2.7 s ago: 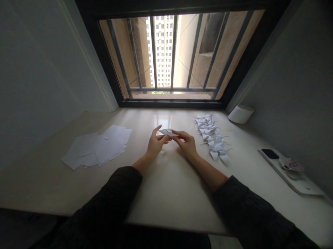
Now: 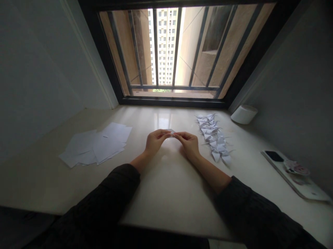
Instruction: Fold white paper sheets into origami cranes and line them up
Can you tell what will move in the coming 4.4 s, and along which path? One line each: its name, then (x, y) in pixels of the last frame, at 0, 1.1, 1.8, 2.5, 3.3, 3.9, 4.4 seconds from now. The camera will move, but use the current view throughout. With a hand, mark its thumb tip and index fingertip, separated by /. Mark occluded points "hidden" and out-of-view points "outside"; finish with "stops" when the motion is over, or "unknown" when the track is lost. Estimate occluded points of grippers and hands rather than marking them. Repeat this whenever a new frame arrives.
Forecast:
left hand: (171, 134)/(171, 134) (169, 133)/(168, 132) (169, 133)/(168, 132) (169, 133)/(167, 131) (169, 133)/(168, 132) (169, 133)/(167, 132) (169, 132)/(163, 133)

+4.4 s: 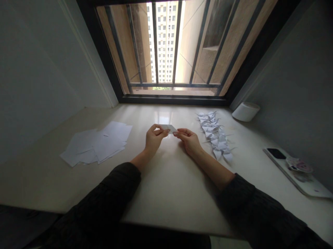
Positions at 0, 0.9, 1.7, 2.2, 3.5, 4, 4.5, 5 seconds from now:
left hand: (170, 130)/(163, 131) (169, 130)/(157, 135) (165, 127)/(158, 130) (165, 128)/(154, 125) (173, 136)/(165, 121) (170, 137)/(170, 131) (170, 135)/(171, 132) (172, 134)/(172, 132)
right hand: (176, 134)/(178, 131) (175, 134)/(175, 129) (176, 132)/(176, 127) (181, 127)/(174, 128) (177, 136)/(177, 132) (174, 136)/(174, 133) stops

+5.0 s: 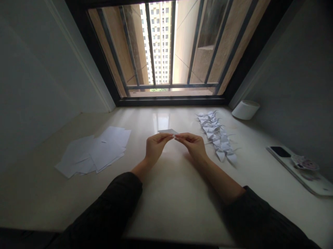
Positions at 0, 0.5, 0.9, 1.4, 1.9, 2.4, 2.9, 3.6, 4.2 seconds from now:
partly folded white paper crane: (170, 132) (169, 132) (170, 130) (170, 130) (169, 130) (170, 132) (171, 132) (169, 132) (172, 139)
left hand: (173, 138)/(173, 136) (171, 136)/(172, 134) (170, 136)/(170, 133) (171, 136)/(171, 133) (170, 135)/(170, 133) (168, 134)/(166, 132) (170, 135)/(169, 133) (168, 132)/(163, 134) (170, 137)/(170, 136)
right hand: (176, 139)/(177, 136) (176, 139)/(177, 136) (177, 138)/(177, 134) (177, 137)/(178, 134) (177, 137)/(178, 134) (178, 137)/(177, 133) (177, 137)/(177, 128) (176, 139)/(175, 131) (176, 137)/(176, 129)

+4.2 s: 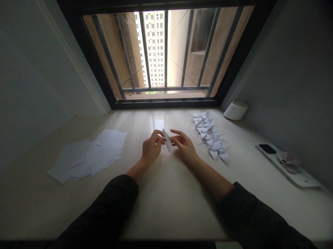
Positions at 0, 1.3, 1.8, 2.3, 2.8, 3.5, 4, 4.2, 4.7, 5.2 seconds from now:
partly folded white paper crane: (168, 140) (170, 139) (170, 139) (170, 139) (172, 136) stops
left hand: (165, 139)/(165, 137) (167, 138)/(165, 133) (169, 140)/(169, 137) (169, 141)/(168, 138) (166, 138)/(166, 137) (167, 140)/(167, 135) (167, 139)/(166, 134) (168, 140)/(167, 134) (168, 139)/(168, 134) (168, 139)/(164, 130)
right hand: (171, 138)/(171, 131) (170, 145)/(168, 134) (170, 145)/(169, 132) (171, 142)/(171, 138) (172, 140)/(172, 138) (172, 139)/(172, 137) (172, 139)/(172, 137) (173, 138)/(173, 136) (174, 138)/(175, 135) (174, 139)/(179, 139)

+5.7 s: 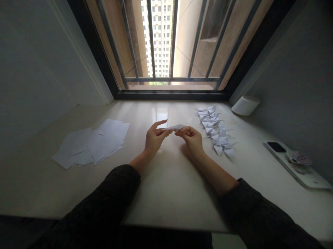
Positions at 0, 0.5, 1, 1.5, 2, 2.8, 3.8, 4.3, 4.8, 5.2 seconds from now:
left hand: (173, 131)/(167, 121) (173, 131)/(170, 123) (172, 131)/(172, 123) (173, 132)/(173, 131) (169, 127)/(170, 129) (169, 128)/(170, 129) (173, 131)/(174, 133) (171, 130)/(171, 131) (171, 129)/(172, 132) (173, 132)/(174, 132)
right hand: (178, 132)/(182, 133) (179, 131)/(183, 131) (180, 130)/(184, 131) (182, 128)/(186, 128) (180, 130)/(183, 131) (180, 130)/(183, 129) (179, 132)/(178, 124) (174, 133)/(172, 130) (175, 134)/(172, 132) (175, 134)/(174, 133)

